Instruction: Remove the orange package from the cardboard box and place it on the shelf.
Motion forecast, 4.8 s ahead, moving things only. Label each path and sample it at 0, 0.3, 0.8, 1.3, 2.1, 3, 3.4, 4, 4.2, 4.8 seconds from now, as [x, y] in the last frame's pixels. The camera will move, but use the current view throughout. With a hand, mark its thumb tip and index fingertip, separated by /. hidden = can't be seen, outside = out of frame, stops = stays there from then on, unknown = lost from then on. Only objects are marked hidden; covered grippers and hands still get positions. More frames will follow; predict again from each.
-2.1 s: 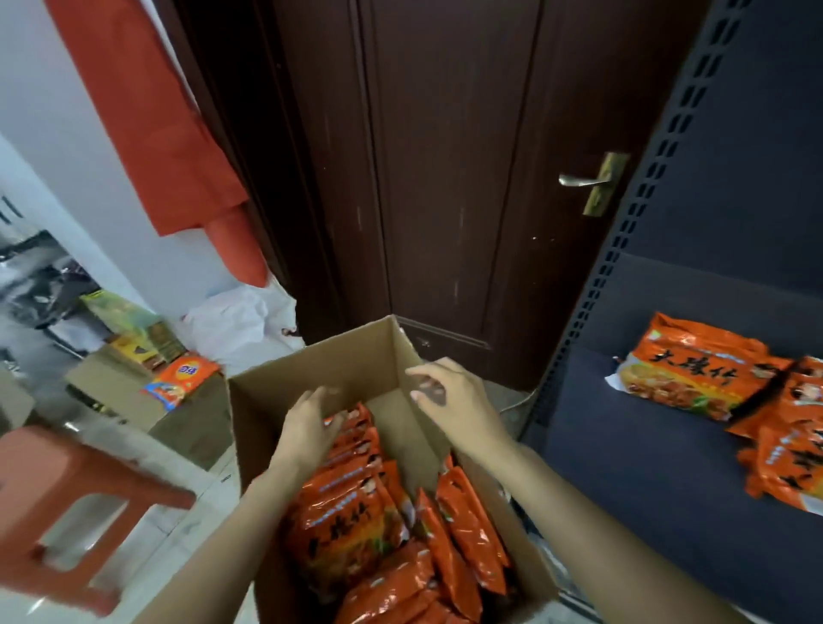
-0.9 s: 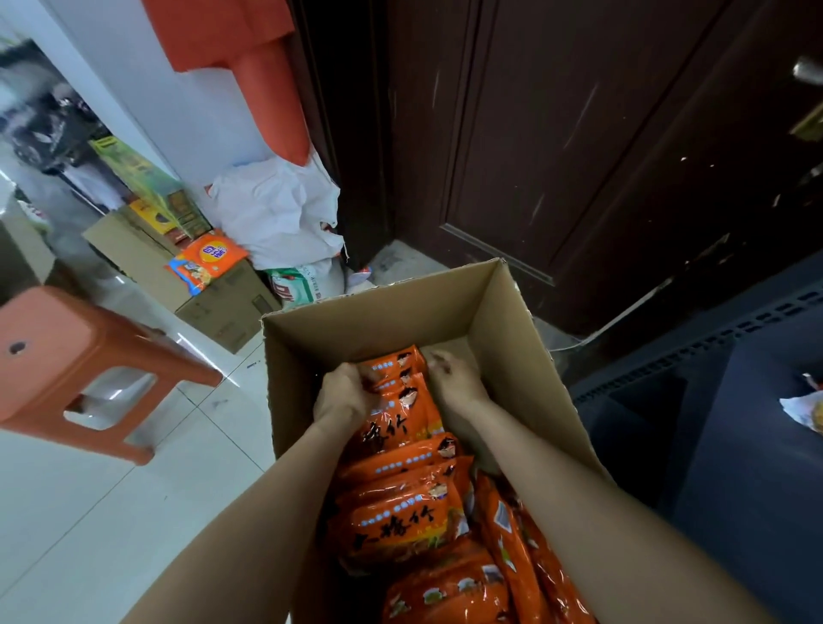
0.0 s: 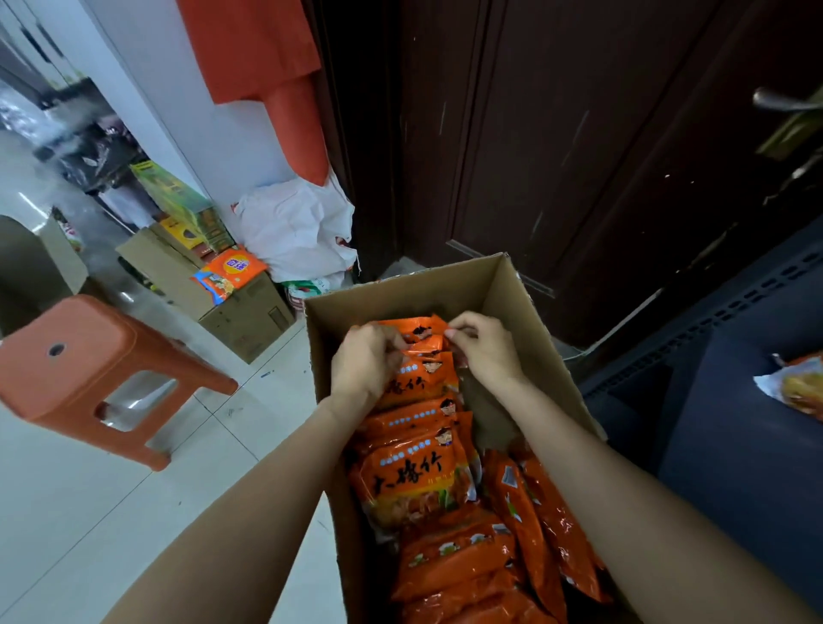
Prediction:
bunch of orange noodle packets: [418, 363] [441, 349] outside outside outside outside stops
bunch of orange noodle packets: [411, 466] [411, 466] [411, 466] [411, 466] [411, 466] [411, 466] [421, 476] [421, 457] [424, 457] [428, 447]
left hand: [404, 350]/[409, 351] [423, 324]/[427, 316] outside outside outside [609, 411]/[616, 392] [425, 418]/[428, 396] [428, 422]/[417, 397] [423, 413]/[406, 385] [429, 405]/[418, 384]
right hand: [447, 328]/[443, 331] [502, 297]/[494, 302] outside outside outside [735, 448]/[714, 422] [482, 431]/[479, 398] [440, 416]/[453, 378] [436, 404]/[448, 373] [443, 391]/[449, 380]

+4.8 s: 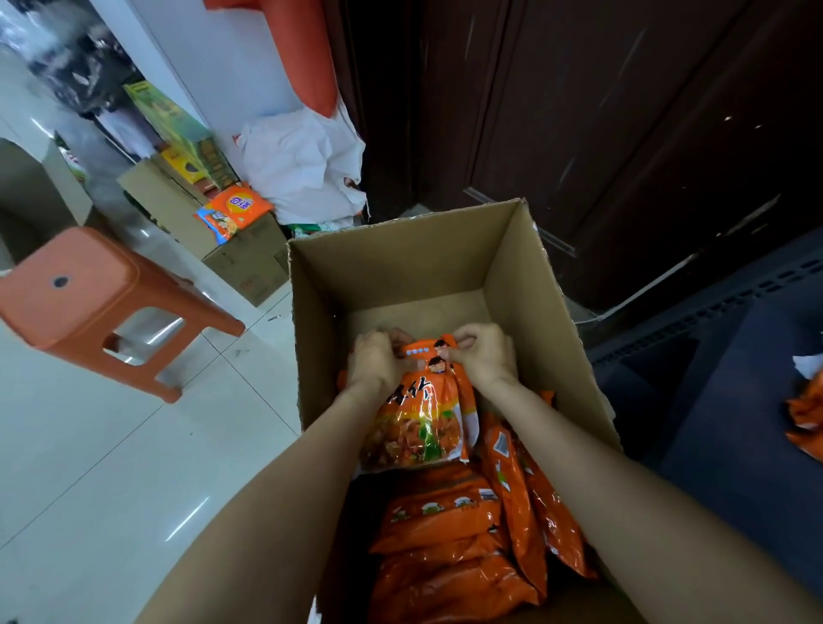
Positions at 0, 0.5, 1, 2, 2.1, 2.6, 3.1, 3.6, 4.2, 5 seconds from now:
bunch of orange noodle packets: [422, 405] [458, 339] outside outside outside outside outside stops
bunch of orange noodle packets: [534, 502] [534, 502] [534, 502] [534, 502] [534, 502] [534, 502] [534, 502] [544, 489] [539, 479] [542, 458]
left hand: [424, 364]/[415, 341] [436, 356]/[437, 272] outside outside outside outside outside [530, 497]/[530, 428] [538, 454]/[557, 417] [544, 415]/[545, 421]
right hand: [440, 350]/[448, 339] [471, 322]/[470, 310] unknown

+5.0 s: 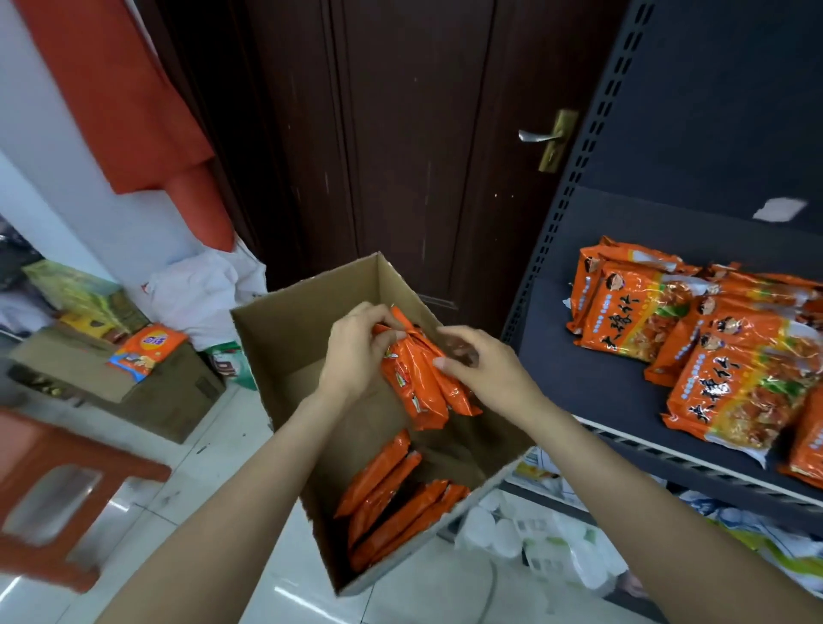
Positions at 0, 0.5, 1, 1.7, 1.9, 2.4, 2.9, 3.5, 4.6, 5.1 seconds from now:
bunch of orange noodle packets: [422, 371] [566, 277] [656, 343] [609, 330] [612, 322] [607, 338] [618, 350] stops
bunch of orange noodle packets: [377, 482] [377, 482] [377, 482] [377, 482] [377, 482] [377, 482] [377, 482] [377, 482] [347, 454] [353, 442]
left hand: [403, 330]/[403, 331] [554, 244]/[559, 242] [638, 300]/[653, 303] [601, 301]/[604, 282] [590, 291]/[598, 277] [594, 309]/[596, 275] [531, 316]/[530, 297] [293, 423]/[257, 369] stops
right hand: [431, 359]/[433, 325] [560, 302]/[591, 230] [674, 338]/[698, 264] [611, 320]/[633, 270] [622, 323]/[648, 268] [613, 335]/[622, 291] [569, 330]/[569, 293] [372, 456]/[370, 406] [350, 445]/[344, 415] [359, 436]/[356, 407]

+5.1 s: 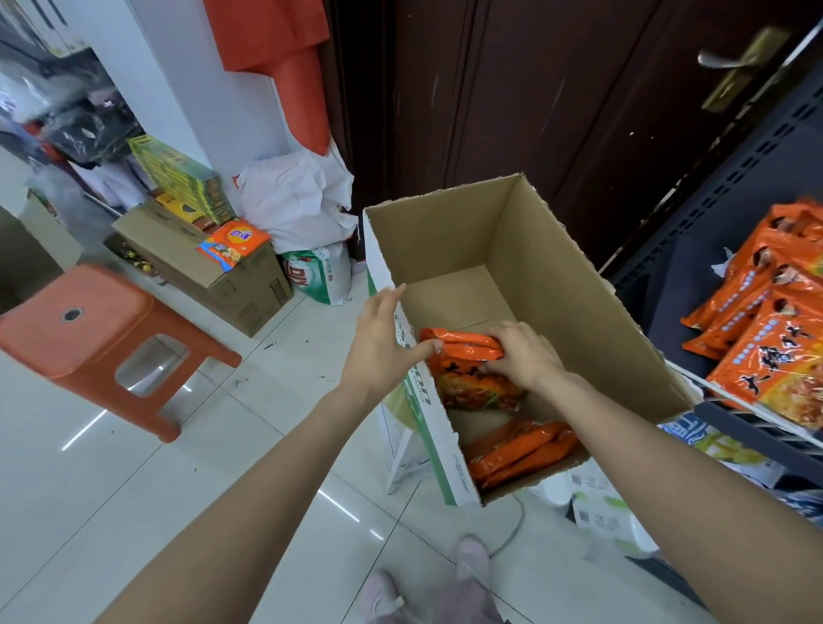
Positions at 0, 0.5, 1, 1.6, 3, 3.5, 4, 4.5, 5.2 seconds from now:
bunch of orange noodle packets: [469, 369] [683, 264] outside outside outside stops
bunch of orange noodle packets: [521, 452] [521, 452] hidden hidden [498, 454] [528, 375] [634, 307] outside [763, 368]
left hand: [442, 336]/[404, 277] [638, 274]/[585, 177] outside outside [572, 439]/[567, 424] [562, 344]/[565, 337] [750, 235]/[792, 235] outside [796, 350]/[797, 296]
right hand: [479, 364]/[477, 335] [730, 283]/[764, 255] outside outside [632, 420]/[664, 348] [628, 399]/[658, 339] [701, 307]/[744, 217] outside outside

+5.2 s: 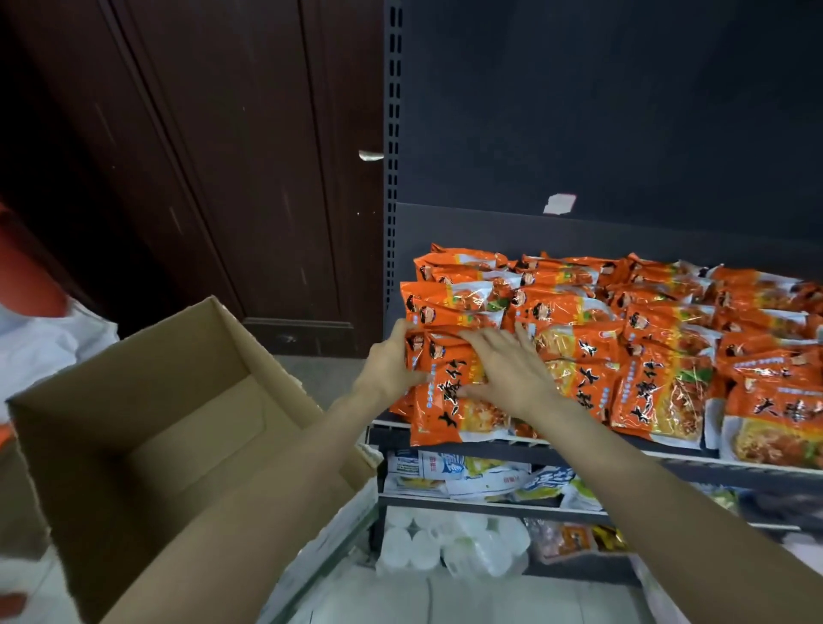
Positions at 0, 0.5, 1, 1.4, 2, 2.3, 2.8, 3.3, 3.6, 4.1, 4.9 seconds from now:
left hand: [433, 379]/[420, 335] [429, 358]/[422, 321] [422, 337]/[404, 299] [411, 268]/[412, 247] [414, 261]/[429, 254] [414, 261]/[433, 265] [421, 247]/[437, 243] [420, 243]/[423, 243] [414, 240]/[416, 234] [415, 246]/[426, 235] [420, 237]/[428, 238]
right hand: [457, 389]/[459, 322] [467, 388]/[464, 318] [466, 345]/[472, 303] [489, 281]/[488, 253] [476, 264]/[477, 246] [477, 251]/[476, 247] [472, 257]/[455, 242] [482, 263]/[465, 266] [480, 266]/[465, 272] [482, 268]/[467, 260] [498, 258]/[493, 263]

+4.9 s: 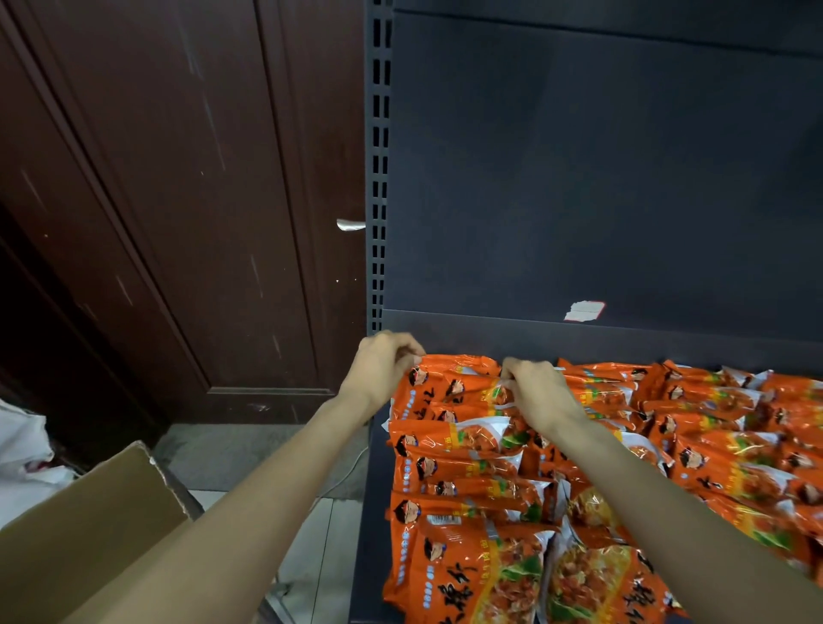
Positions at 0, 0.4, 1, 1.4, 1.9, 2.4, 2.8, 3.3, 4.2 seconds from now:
bunch of orange noodle packets: [450, 401] [456, 389] [444, 376] [451, 385] [447, 390] [431, 395] [446, 396] [448, 395] [452, 392]
left hand: [415, 355]/[424, 356] [452, 391]/[447, 358] [447, 385]/[430, 349] [413, 398]/[413, 368] [409, 392]/[416, 367] [410, 398]/[415, 384] [408, 415]/[410, 400] [421, 405]/[420, 397] [418, 459]/[408, 424]
right hand: [513, 379]/[507, 384] [463, 385]/[463, 348] [459, 365]/[468, 373] [488, 382]/[481, 335] [484, 377]/[479, 374] [454, 390]/[445, 390] [479, 372]/[479, 372] [477, 410]/[476, 407] [471, 436]/[459, 401]

